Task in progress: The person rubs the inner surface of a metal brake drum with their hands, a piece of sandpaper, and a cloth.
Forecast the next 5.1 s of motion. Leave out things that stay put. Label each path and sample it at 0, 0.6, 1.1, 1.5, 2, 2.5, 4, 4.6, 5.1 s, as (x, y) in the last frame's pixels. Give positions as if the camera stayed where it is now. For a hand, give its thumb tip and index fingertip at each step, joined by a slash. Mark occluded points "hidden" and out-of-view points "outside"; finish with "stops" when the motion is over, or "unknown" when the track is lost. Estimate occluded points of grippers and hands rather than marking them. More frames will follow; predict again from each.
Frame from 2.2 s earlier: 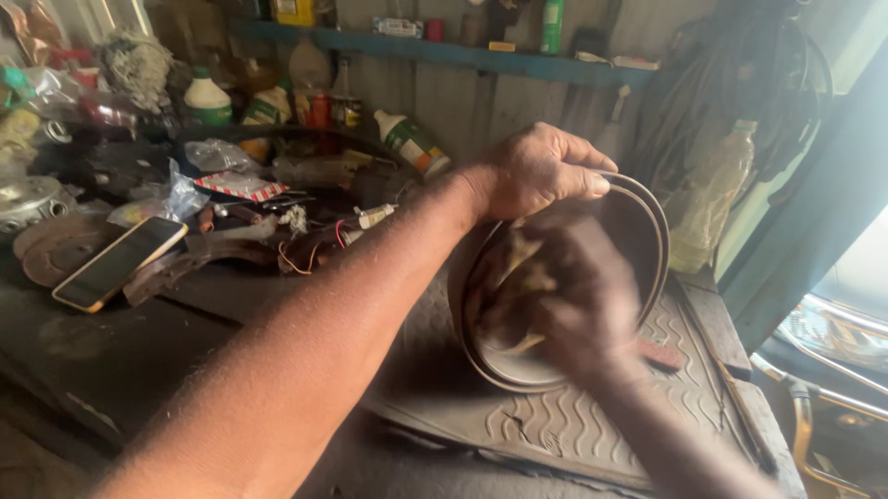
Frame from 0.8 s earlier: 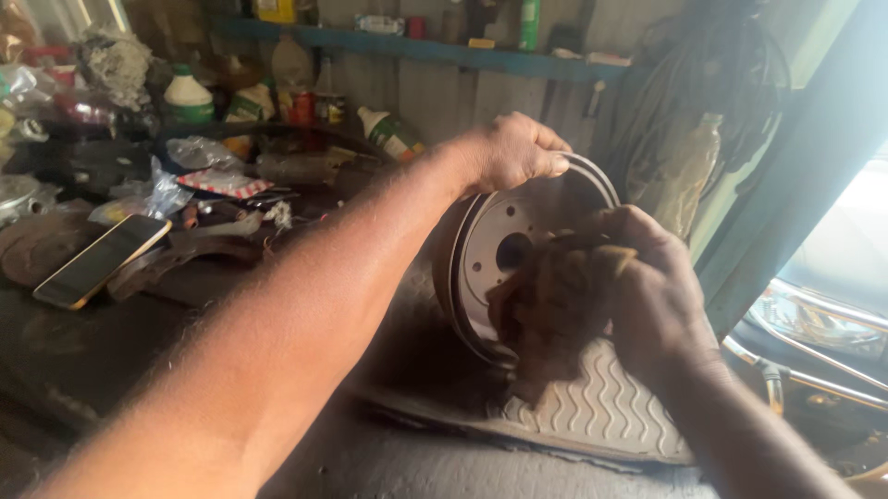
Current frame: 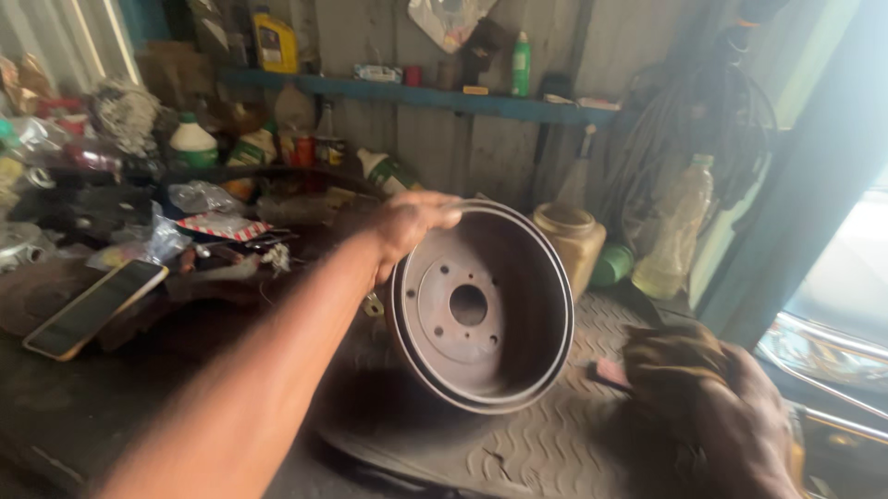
metal brake drum: (481, 305) (460, 316) (477, 341) (479, 353) (483, 353) (483, 352) (527, 300) stops
dirty brown cloth: (673, 381) (681, 378) (677, 378) (685, 375) (646, 328) (654, 326) stops
reddish piece of sandpaper: (610, 371) (610, 371) (610, 371) (610, 371) (610, 371) (610, 371) hidden hidden (556, 364)
left hand: (456, 217)/(465, 206) (402, 226)/(425, 239) (392, 245)/(414, 255) (396, 256)/(416, 272) (408, 306)/(414, 286) (423, 268)/(422, 293) (605, 226)/(563, 192) (556, 214)/(551, 202) (579, 227)/(569, 203)
right hand: (706, 375)/(710, 337) (667, 342)/(667, 319) (633, 343)/(638, 311) (638, 339)/(650, 300) (680, 332)/(714, 302) (610, 316)/(619, 331) (645, 302)/(620, 319) (593, 354)/(594, 339) (573, 390)/(549, 363)

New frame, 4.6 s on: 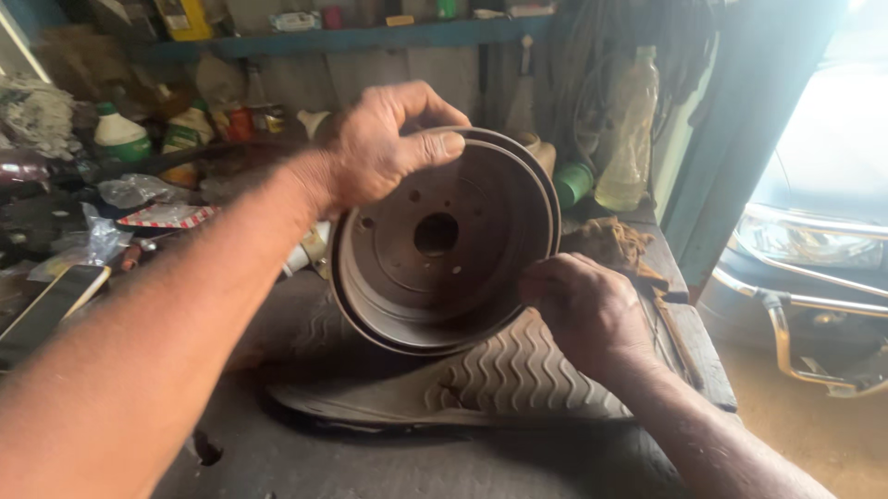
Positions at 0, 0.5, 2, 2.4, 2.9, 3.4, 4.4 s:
metal brake drum: (444, 241) (444, 247) (431, 255) (443, 248) (438, 224) (465, 217) (453, 225)
reddish piece of sandpaper: hidden (492, 304) (468, 320) (418, 336) (407, 320) (454, 307) (470, 309)
left hand: (458, 145)/(457, 133) (485, 155)/(481, 131) (455, 161)/(461, 121) (472, 142)/(472, 101) (383, 209)/(359, 157) (399, 223)/(384, 161) (400, 235)/(386, 168)
right hand: (528, 288)/(529, 272) (511, 327)/(482, 304) (483, 376)/(463, 314) (418, 381)/(418, 328) (405, 347)/(418, 313) (438, 355)/(454, 298) (468, 366)/(485, 304)

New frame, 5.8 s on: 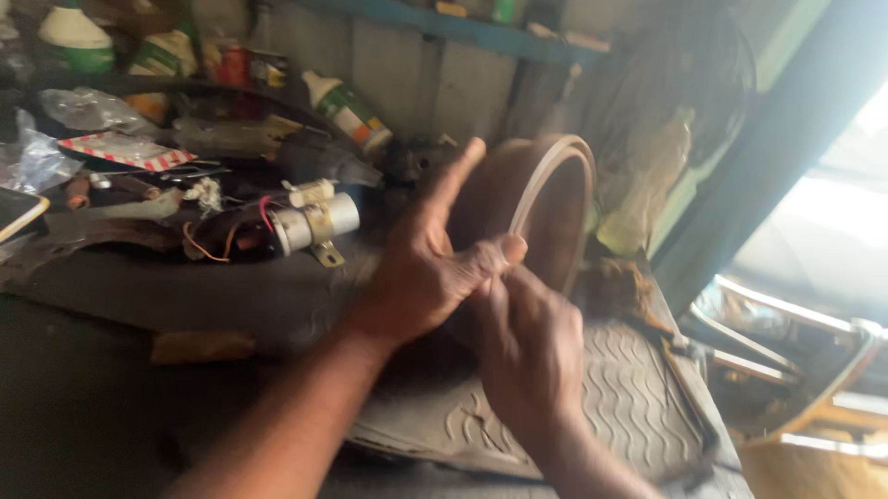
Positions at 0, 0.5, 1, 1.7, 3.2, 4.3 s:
metal brake drum: (524, 236) (528, 253) (539, 258) (529, 250) (522, 252) (522, 252)
reddish piece of sandpaper: hidden (533, 315) (480, 340) (557, 314) (474, 340) (492, 324)
left hand: (511, 246)/(479, 153) (501, 250)/(477, 163) (508, 254)/(487, 167) (492, 251)/(470, 162) (484, 254)/(469, 166) (483, 258)/(464, 166)
right hand: (482, 280)/(487, 307) (514, 360)/(524, 305) (474, 383)/(474, 334) (563, 329)/(554, 302) (499, 332)/(486, 329) (510, 328)/(491, 319)

